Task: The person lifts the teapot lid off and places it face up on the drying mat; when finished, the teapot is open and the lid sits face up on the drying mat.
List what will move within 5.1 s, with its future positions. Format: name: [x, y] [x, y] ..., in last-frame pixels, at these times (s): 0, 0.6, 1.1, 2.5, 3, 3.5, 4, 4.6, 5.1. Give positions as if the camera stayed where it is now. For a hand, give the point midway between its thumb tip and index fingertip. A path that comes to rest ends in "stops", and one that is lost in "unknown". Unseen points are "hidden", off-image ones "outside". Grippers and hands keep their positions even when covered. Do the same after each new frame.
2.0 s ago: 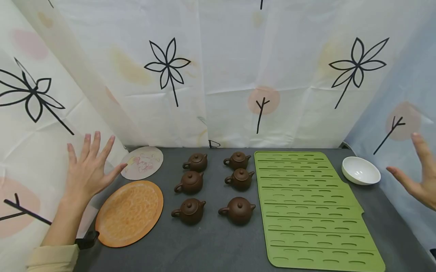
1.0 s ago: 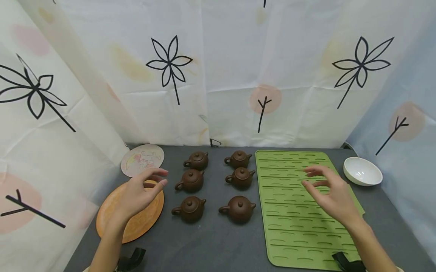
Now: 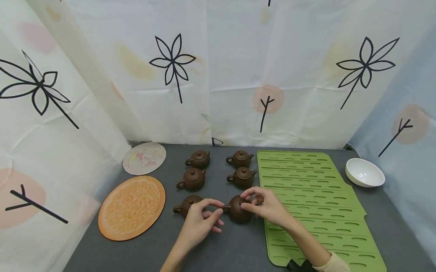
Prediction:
brown clay teapot lid: [240, 203] [240, 203] [241, 203] [336, 190] [348, 194] [344, 197] stops
left hand: [222, 210] [228, 207] [229, 207] [229, 207] [229, 207] [229, 207] [229, 208] [223, 202] [220, 184]
right hand: [241, 203] [240, 205] [242, 203] [341, 186] [350, 193] [341, 196] [342, 197] [349, 195] [322, 183]

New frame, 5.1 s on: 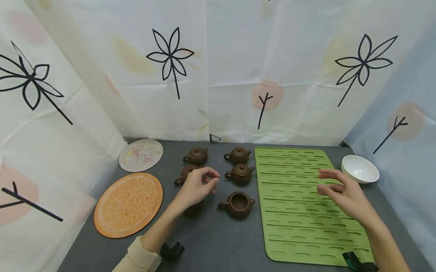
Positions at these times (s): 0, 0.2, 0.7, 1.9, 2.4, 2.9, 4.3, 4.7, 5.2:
brown clay teapot lid: [241, 169] [241, 169] [241, 169] [241, 168] [249, 168] [279, 169] [331, 175] [332, 178] [332, 180]
left hand: [219, 181] [220, 176] [225, 173] stops
right hand: [319, 180] [300, 176] [261, 172] [241, 166] [251, 168] [281, 168] [332, 173] [333, 177] [335, 177]

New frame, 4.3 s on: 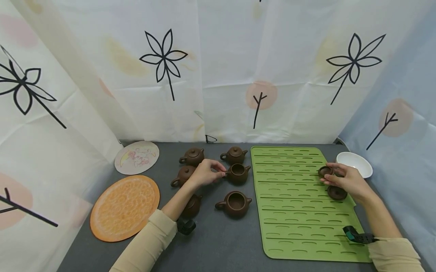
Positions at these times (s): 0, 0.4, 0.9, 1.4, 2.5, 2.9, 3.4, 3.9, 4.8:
brown clay teapot lid: [235, 151] [235, 151] [235, 151] [235, 151] [235, 151] [235, 151] [235, 152] [235, 151] [261, 148]
left hand: [224, 174] [224, 174] [224, 174] [221, 169] [221, 154] [223, 153] stops
right hand: [327, 170] [328, 174] [329, 174] [323, 167] [265, 154] [247, 149] [235, 150] [233, 150] [263, 146]

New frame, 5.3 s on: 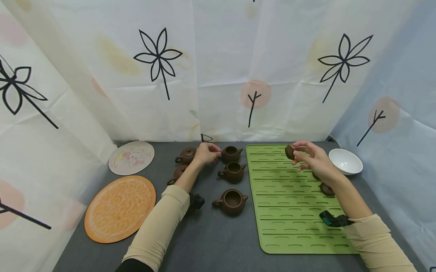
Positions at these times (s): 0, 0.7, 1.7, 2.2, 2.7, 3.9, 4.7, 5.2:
brown clay teapot lid: [290, 152] [312, 178] [308, 184] stops
left hand: [220, 153] [220, 154] [219, 153] [210, 150] [196, 151] [176, 156] stops
right hand: [292, 149] [311, 177] [308, 185] [312, 180] [293, 172] [212, 146] [186, 148] [185, 151]

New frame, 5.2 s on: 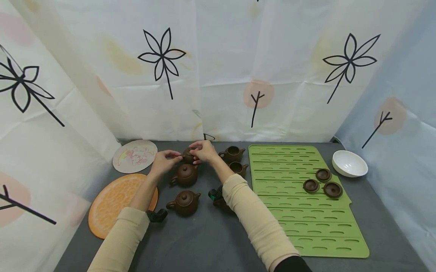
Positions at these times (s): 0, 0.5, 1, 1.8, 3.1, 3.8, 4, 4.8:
brown clay teapot lid: [189, 151] [190, 148] [206, 129] [266, 141] [309, 165] [305, 173] stops
right hand: [188, 150] [187, 144] [204, 127] [267, 140] [309, 163] [304, 170] [304, 170] [298, 163]

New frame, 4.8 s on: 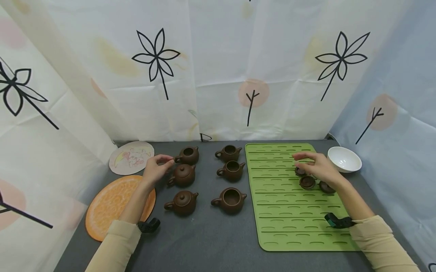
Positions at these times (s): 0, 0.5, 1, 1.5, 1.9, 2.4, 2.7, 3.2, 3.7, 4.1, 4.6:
brown clay teapot lid: [183, 170] [183, 170] [183, 170] [183, 170] [183, 170] [182, 171] [183, 171] [184, 168] [198, 156] [228, 149] [271, 152]
left hand: [171, 160] [162, 160] [169, 170] [171, 177] stops
right hand: [294, 160] [278, 157] [249, 155] [218, 155] [191, 157] [178, 168] [178, 170] [180, 165] [198, 154] [230, 146] [271, 148]

